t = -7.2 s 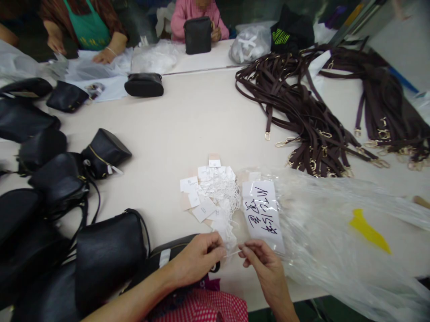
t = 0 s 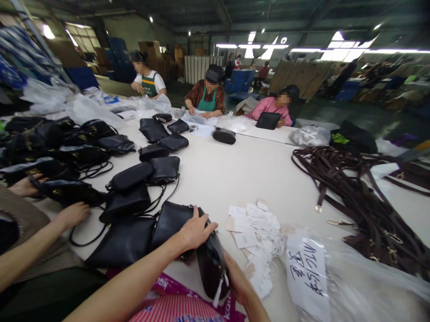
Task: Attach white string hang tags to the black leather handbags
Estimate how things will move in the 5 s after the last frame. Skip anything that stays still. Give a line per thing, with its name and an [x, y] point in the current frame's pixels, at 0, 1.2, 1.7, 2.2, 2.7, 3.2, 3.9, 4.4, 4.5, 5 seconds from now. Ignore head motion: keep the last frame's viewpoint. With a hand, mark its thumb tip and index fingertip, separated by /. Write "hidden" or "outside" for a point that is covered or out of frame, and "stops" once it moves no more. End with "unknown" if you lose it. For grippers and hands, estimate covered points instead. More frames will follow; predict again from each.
black leather handbag: [212, 266] [218, 271] [218, 270] [218, 271] [225, 267] [222, 270] [222, 270] [228, 268] [228, 268] [223, 262]
white string hang tag: hidden [260, 276] [260, 294] [264, 301] [296, 306] [294, 301] [279, 282] [261, 284] [259, 284] [252, 273]
left hand: [216, 223]/[211, 223] [205, 265]/[211, 258] [205, 258]/[210, 250] [206, 259]/[211, 251] [236, 258]/[247, 244] [257, 266]/[256, 273] [266, 271]/[268, 278] [254, 256]/[251, 263] [250, 256]/[245, 265] [240, 279]/[248, 279]
right hand: [222, 249]/[215, 241] [258, 280]/[269, 280] [274, 291]/[271, 297] [270, 292]/[269, 278] [297, 282]/[292, 283] [306, 298]/[303, 306] [294, 288]/[289, 292] [265, 282]/[259, 296] [263, 283]/[256, 295] [253, 280]/[248, 287]

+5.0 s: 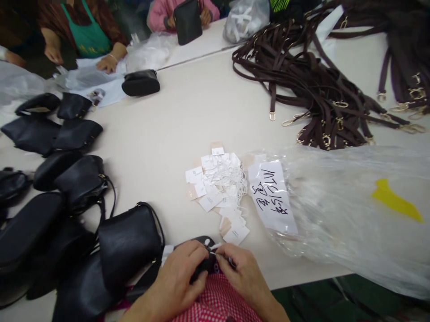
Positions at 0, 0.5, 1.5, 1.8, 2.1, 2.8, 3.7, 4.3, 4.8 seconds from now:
black leather handbag: [181, 262] [180, 258] [185, 260] [183, 260] [182, 262] [176, 268] [173, 268] [177, 264] [158, 277]
white string hang tag: [215, 250] [214, 249] [208, 254] [208, 252] [209, 253] [209, 250] [206, 249] [218, 244] [225, 256]
left hand: [201, 274]/[209, 266] [200, 255]/[205, 262] [200, 245]/[205, 257] [202, 254]/[209, 257] [201, 247]/[209, 258] [204, 250]/[208, 257] [200, 251]/[201, 256] [204, 236]/[208, 245] [212, 264]/[217, 262]
right hand: [219, 256]/[216, 265] [218, 254]/[215, 263] [211, 258]/[210, 268] [213, 257]/[206, 265] [213, 257]/[209, 263] [211, 250]/[209, 255] [208, 253]/[209, 256] [234, 236]/[229, 233] [232, 253]/[237, 243]

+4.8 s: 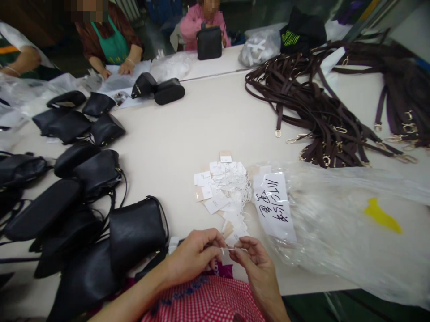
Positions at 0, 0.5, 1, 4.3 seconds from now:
black leather handbag: [171, 259] [171, 258] [171, 258] [117, 136]
left hand: [219, 253]/[224, 253] [223, 252]/[225, 258] [220, 258]/[223, 262] [3, 226]/[12, 234]
right hand: [236, 248]/[240, 242] [233, 252]/[238, 242] [232, 252]/[236, 250] [110, 156]/[100, 149]

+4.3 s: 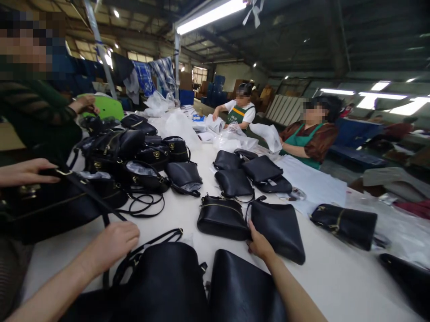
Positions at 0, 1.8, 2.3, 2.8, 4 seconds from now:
black leather handbag: [277, 229] [246, 165] stops
black leather handbag: [223, 217] [223, 217] [214, 225] [236, 241] hidden
black leather handbag with strap: [168, 284] [168, 284] [170, 278] [155, 271] [266, 313]
right hand: [254, 245]/[249, 221] [253, 202]/[257, 206] [226, 223]/[230, 229] [250, 256]/[254, 247] unknown

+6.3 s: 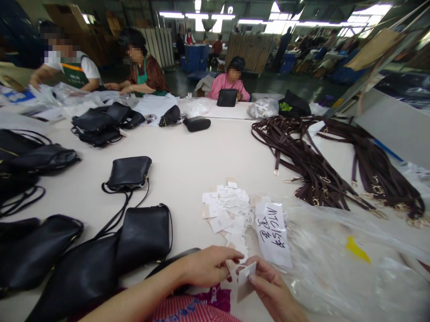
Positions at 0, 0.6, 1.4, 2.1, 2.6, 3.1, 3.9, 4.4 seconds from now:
black leather handbag: [176, 271] [176, 271] [177, 280] [177, 276] [176, 271] [184, 265] [194, 258] [191, 255]
white string hang tag: [246, 280] [258, 291] [232, 292] [234, 312] [223, 300] [223, 292] [221, 283] [213, 261]
left hand: [226, 274]/[246, 262] [224, 289]/[225, 296] [203, 258]/[211, 258] [202, 258]/[208, 262] [217, 277]/[220, 277] [222, 269]/[222, 272] [213, 240]/[217, 244] [204, 261]/[205, 254]
right hand: [251, 275]/[247, 273] [259, 278]/[256, 275] [232, 273]/[226, 264] [228, 284]/[223, 286] [219, 281]/[211, 275] [218, 276]/[214, 285] [220, 265]/[217, 275] [213, 257]/[211, 265]

